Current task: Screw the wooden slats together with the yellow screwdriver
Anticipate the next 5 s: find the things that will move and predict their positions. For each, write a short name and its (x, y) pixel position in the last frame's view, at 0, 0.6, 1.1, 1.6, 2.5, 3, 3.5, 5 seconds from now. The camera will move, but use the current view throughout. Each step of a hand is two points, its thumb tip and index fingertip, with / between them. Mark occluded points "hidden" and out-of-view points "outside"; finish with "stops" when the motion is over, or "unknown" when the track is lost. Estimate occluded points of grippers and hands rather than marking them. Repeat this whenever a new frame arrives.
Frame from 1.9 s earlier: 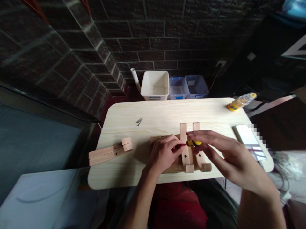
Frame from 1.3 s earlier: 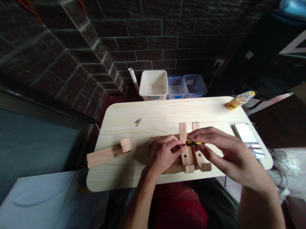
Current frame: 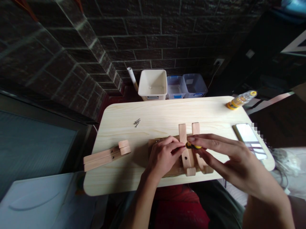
right hand: (202, 154)/(187, 142) (205, 154)/(190, 145) (199, 151)/(187, 138) (195, 150)/(184, 138) (197, 151)/(196, 141) (202, 151)/(188, 141) (198, 150)/(190, 142) (199, 148)/(190, 142)

